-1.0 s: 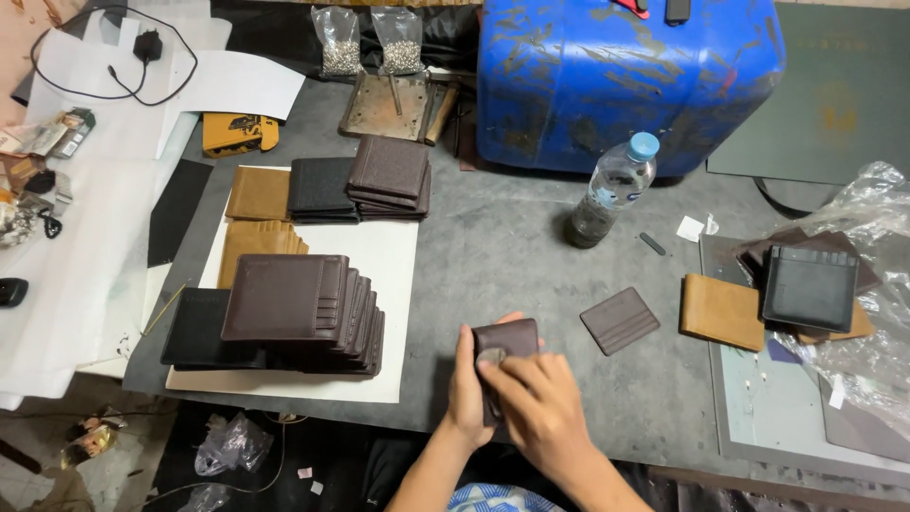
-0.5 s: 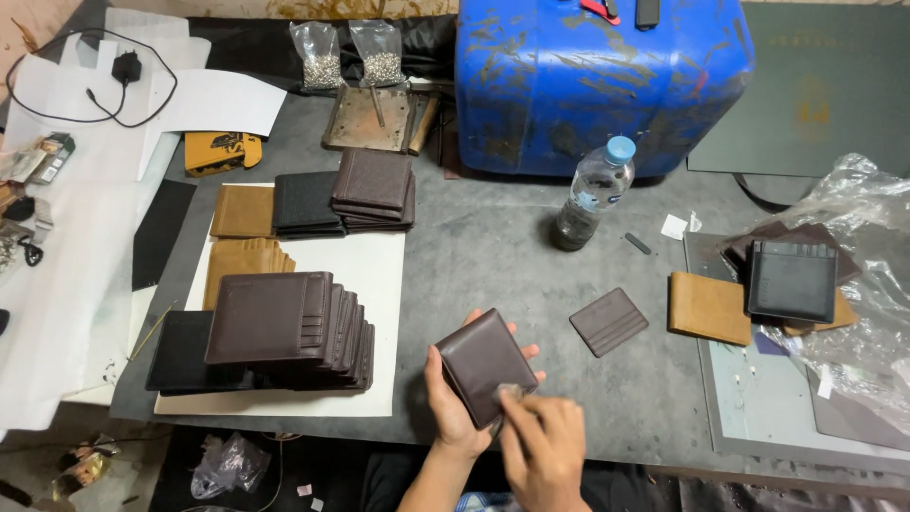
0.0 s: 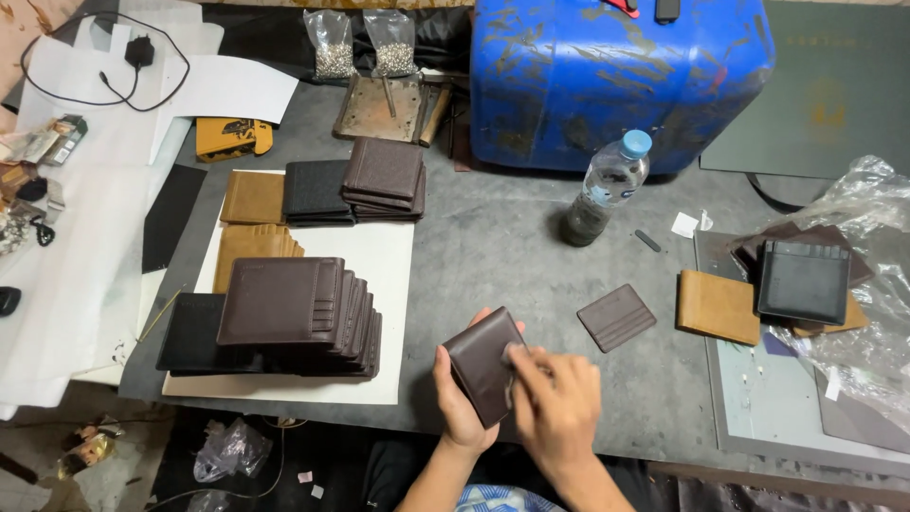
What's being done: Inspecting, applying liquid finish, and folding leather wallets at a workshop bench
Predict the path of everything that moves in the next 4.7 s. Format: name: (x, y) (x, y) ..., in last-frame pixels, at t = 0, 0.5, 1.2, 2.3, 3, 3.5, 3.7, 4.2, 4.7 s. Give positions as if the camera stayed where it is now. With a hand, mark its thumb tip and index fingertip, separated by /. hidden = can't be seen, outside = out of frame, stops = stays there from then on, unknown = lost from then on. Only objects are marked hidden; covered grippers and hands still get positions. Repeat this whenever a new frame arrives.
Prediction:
dark brown leather wallet: (486, 366) (496, 354) (496, 370) (478, 364) (504, 371) (504, 379) (511, 370) stops
small grey applicator pad: (512, 353) (487, 348) (541, 364) (503, 374) (515, 367) (524, 362) (502, 371) (537, 345) (502, 385)
left hand: (440, 347)/(489, 312) (457, 354)/(501, 319) (439, 340)/(491, 314) (426, 342)/(476, 312) (443, 346)/(484, 326) (451, 343)/(511, 324) (459, 350)/(519, 331) (489, 410)/(503, 326) (498, 429)/(496, 326)
right hand: (516, 375)/(508, 354) (499, 365)/(489, 347) (553, 373)/(541, 358) (506, 392)/(495, 375) (544, 375)/(540, 357) (536, 387)/(527, 363) (516, 392)/(509, 363) (553, 366)/(534, 346) (523, 402)/(504, 383)

